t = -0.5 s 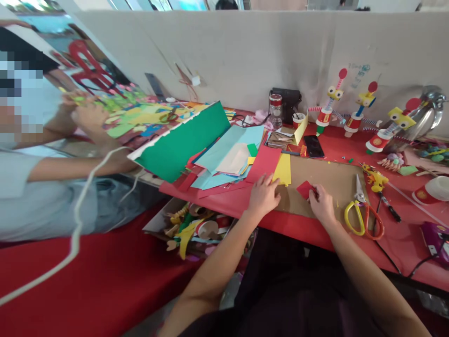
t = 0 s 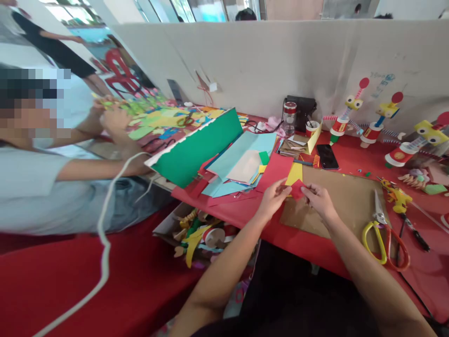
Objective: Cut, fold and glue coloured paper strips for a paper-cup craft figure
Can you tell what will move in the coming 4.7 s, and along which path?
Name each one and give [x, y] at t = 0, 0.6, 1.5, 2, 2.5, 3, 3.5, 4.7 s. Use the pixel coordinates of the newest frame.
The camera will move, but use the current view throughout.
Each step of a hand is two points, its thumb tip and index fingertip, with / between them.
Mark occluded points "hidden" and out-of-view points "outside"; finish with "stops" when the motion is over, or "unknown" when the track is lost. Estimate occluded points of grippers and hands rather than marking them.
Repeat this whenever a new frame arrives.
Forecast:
small red paper square: [297, 189] [367, 175] stops
red paper sheet: [276, 170] [277, 171] [251, 163] [262, 168] stops
yellow paper sheet: [295, 173] [295, 173] [290, 187] [310, 182] [310, 177] [312, 169] [310, 204] [252, 161]
small yellow paper scrap: [262, 168] hidden hidden [256, 184] hidden hidden hidden hidden
left hand: [286, 188]/[287, 181] [272, 177]/[266, 166] [275, 167]/[276, 165] [259, 182]/[256, 183] [215, 207]/[217, 196] [311, 197]/[313, 198] [194, 214]/[204, 199] [262, 184]/[267, 182]
right hand: [302, 186]/[302, 192] [320, 182]/[324, 178] [306, 197]/[300, 186] [324, 195]/[320, 184] [323, 189]/[324, 182] [324, 188]/[324, 180] [325, 198]/[320, 203] [316, 196]/[307, 193]

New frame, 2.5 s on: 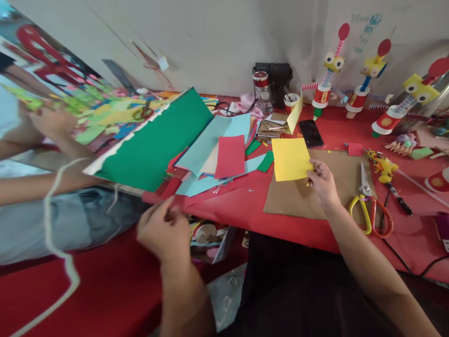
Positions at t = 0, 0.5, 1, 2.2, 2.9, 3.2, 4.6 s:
yellow paper sheet: [291, 159] [291, 149] [293, 188] [217, 149] stops
light blue paper strip with slanted end: [254, 164] [254, 164] [254, 164] [251, 161] [230, 149] [217, 142] [292, 189]
light blue paper strip: hidden hidden hidden hidden hidden [274, 122] [301, 161]
left hand: [187, 206]/[189, 194] [294, 180]/[297, 181] [160, 218]/[171, 200] [242, 173]/[248, 170] unknown
right hand: [308, 171]/[308, 162] [307, 169]/[308, 160] [311, 180]/[306, 185] [301, 178]/[292, 177] [299, 182]/[289, 182] [308, 173]/[314, 151] [327, 194]/[327, 200]

